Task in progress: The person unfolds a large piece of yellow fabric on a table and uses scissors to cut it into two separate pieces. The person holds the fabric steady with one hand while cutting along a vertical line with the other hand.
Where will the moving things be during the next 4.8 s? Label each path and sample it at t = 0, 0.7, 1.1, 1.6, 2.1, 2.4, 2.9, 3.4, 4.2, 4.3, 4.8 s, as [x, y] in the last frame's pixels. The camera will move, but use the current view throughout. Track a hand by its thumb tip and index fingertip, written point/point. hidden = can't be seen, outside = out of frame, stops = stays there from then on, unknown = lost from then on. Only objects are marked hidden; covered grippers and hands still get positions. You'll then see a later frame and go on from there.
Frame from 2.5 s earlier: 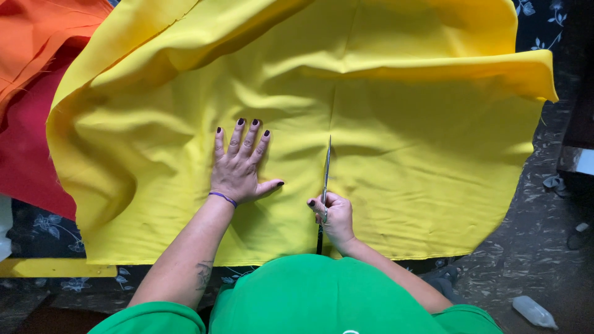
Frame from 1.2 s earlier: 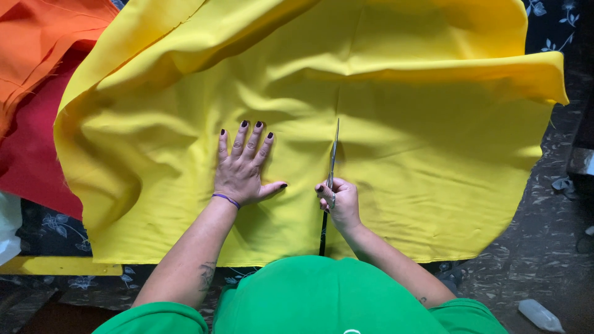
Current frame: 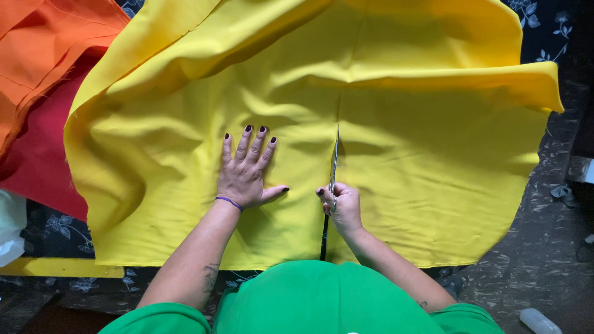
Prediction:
metal scissors: [333, 173] [334, 168] [337, 154] [337, 151] [338, 153] [337, 152] [336, 151] [338, 145] [342, 138] stops
right hand: [317, 185]/[323, 196] [317, 182]/[322, 192] [322, 167]/[325, 178] [321, 163]/[324, 174] [321, 164]/[324, 175] [320, 164]/[325, 175] [318, 166]/[326, 176] [325, 156]/[328, 168] [327, 151]/[329, 161] stops

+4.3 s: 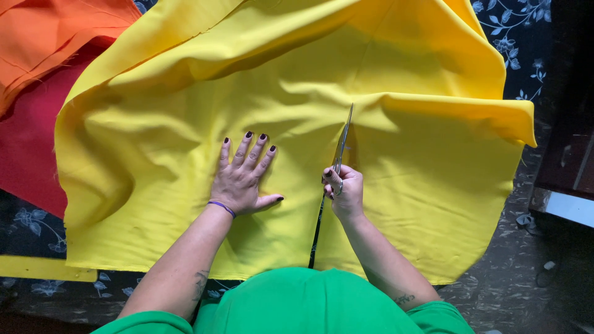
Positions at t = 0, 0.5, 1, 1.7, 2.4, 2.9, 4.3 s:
yellow fabric: [297, 144] [296, 144] [296, 144] [297, 143] [305, 146] [312, 159] [298, 137]
metal scissors: [341, 153] [342, 152] [342, 153] [338, 155] [357, 215] [324, 225] [335, 170]
left hand: [281, 197]/[275, 149] [281, 197]/[275, 149] [281, 197]/[275, 149] [281, 196]/[275, 148] [281, 196]/[274, 149] [273, 214]/[266, 165] [268, 224]/[266, 177]
right hand: [324, 166]/[326, 174] [326, 163]/[328, 173] [323, 166]/[325, 175] [319, 168]/[325, 178] [333, 229]/[346, 226] [322, 244]/[337, 239] [319, 183]/[319, 188]

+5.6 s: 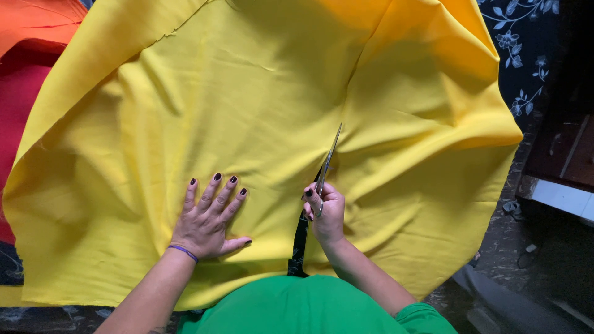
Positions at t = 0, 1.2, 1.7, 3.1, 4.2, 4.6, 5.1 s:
yellow fabric: [265, 148] [264, 149] [263, 148] [306, 173] [283, 116] [310, 100] [299, 104]
metal scissors: [324, 173] [323, 173] [322, 173] [352, 281] outside outside [435, 7]
left hand: [250, 238]/[247, 191] [249, 238]/[246, 191] [249, 237]/[247, 191] [32, 56]/[33, 65] outside outside [248, 22]/outside
right hand: [306, 185]/[307, 191] [304, 184]/[307, 194] [301, 184]/[306, 195] [324, 294]/[332, 298] outside outside [405, 40]/[435, 25]

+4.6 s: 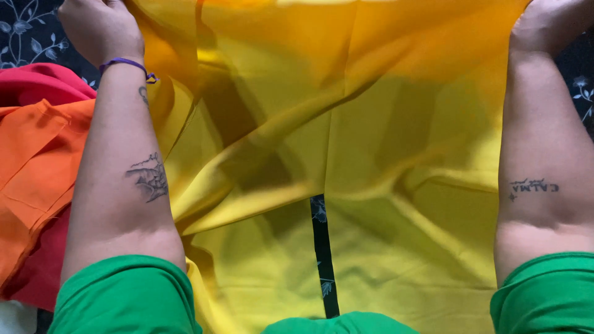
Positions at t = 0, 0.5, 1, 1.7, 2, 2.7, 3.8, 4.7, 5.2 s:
yellow fabric: [329, 158] [320, 162] [325, 163] [322, 177] [321, 177] [307, 182] [307, 184] [299, 181] [299, 180]
metal scissors: [447, 31] [435, 56] [437, 50] [340, 239] [340, 221] [337, 213] [337, 214] [336, 198] [336, 199]
left hand: outside [266, 103]/[265, 70] [249, 81]/[232, 43] [312, 246]/[315, 243] [313, 264]/[311, 262] [311, 266]/[309, 265] stops
right hand: outside [413, 89]/[440, 71] [415, 82]/[442, 49] [333, 262]/[328, 255] [329, 245]/[325, 239] [325, 235]/[325, 237] [322, 236]/[328, 240] [324, 217]/[326, 223] [322, 217]/[326, 222]

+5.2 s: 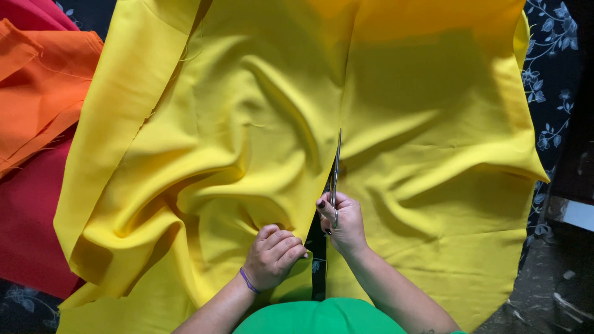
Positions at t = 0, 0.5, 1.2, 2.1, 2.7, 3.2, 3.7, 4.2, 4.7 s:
yellow fabric: [302, 160] [302, 159] [300, 151] [300, 152] [300, 151] [298, 144] stops
metal scissors: [334, 183] [333, 183] [337, 158] [336, 159] [334, 159] [341, 138] stops
right hand: [319, 200]/[321, 205] [316, 201]/[322, 206] [324, 175]/[324, 182] [321, 176]/[325, 183] [318, 176]/[325, 182] [330, 155]/[327, 166] [328, 151]/[327, 162] [325, 151]/[327, 159] [322, 152]/[328, 160]

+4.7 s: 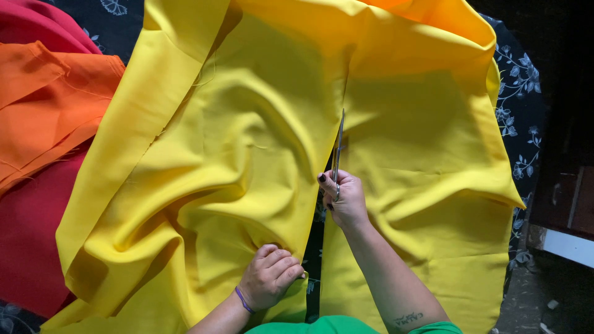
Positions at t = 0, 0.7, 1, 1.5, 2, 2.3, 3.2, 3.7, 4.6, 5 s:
yellow fabric: [299, 167] [300, 165] [300, 165] [300, 165] [300, 165] [304, 166] [309, 199] [299, 215] [323, 179] [334, 166]
metal scissors: [337, 159] [343, 143] [343, 141] [342, 140] [340, 142] [340, 144] [421, 242] [361, 327] [429, 88] [561, 105]
left hand: [302, 270]/[302, 269] [303, 272]/[302, 269] [303, 270]/[302, 269] [304, 271]/[302, 269] [302, 271]/[302, 270] [304, 270]/[301, 270] [191, 248]/[197, 239] outside/[203, 333] [252, 83]/[250, 72] [134, 8]/[143, 18]
right hand: [321, 175]/[325, 182] [334, 160]/[331, 171] [333, 156]/[332, 167] [329, 157]/[331, 165] [325, 156]/[330, 166] [327, 159]/[330, 168] [414, 264]/[421, 267] outside [404, 114]/[419, 112] [526, 114]/[547, 108]

